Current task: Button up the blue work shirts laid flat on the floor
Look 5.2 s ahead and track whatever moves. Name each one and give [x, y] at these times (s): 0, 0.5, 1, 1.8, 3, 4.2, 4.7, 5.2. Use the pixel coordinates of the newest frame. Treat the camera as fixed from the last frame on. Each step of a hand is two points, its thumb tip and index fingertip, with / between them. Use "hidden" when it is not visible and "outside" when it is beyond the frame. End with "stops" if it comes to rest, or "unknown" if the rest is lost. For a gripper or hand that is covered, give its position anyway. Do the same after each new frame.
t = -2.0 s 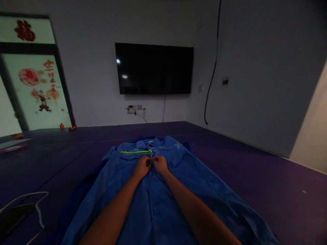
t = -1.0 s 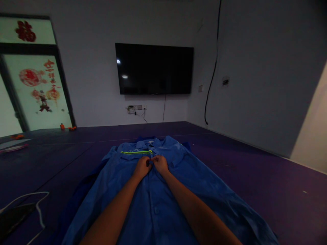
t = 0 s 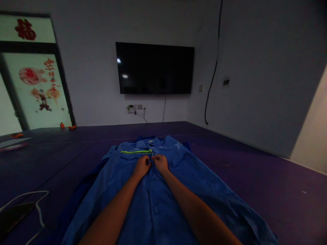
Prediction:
left hand: [150, 165]/[150, 163] [151, 163]/[150, 164] [153, 163]/[151, 163] [154, 163]/[151, 164] [150, 177]/[151, 180] [153, 177]/[149, 183] [153, 177]/[149, 182] [153, 181]/[149, 183]
right hand: [153, 157]/[151, 160] [153, 155]/[152, 159] [154, 155]/[153, 158] [153, 155]/[153, 158] [155, 177]/[150, 177] [155, 184]/[154, 183] stops

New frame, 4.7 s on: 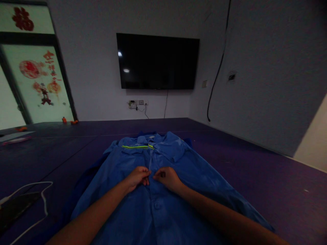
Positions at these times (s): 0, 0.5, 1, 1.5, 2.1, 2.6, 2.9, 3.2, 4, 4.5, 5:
left hand: [153, 171]/[149, 177] [154, 175]/[150, 177] [153, 173]/[148, 177] [153, 174]/[149, 176] [154, 172]/[150, 177] [152, 174]/[152, 176] [151, 177]/[153, 175] [151, 177]/[152, 174] [151, 180]/[152, 174] [153, 180]/[153, 176] [154, 181]/[153, 176]

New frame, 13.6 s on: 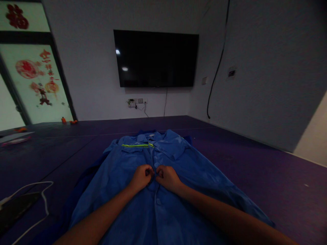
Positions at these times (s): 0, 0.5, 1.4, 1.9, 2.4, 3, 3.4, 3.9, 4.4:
right hand: [159, 178]/[156, 176] [160, 178]/[156, 176] [159, 178]/[156, 176] [157, 177]/[156, 176] [158, 177]/[155, 176] [157, 177]/[155, 176] [157, 175]/[156, 175] [157, 173]/[157, 175] [157, 170]/[158, 175]

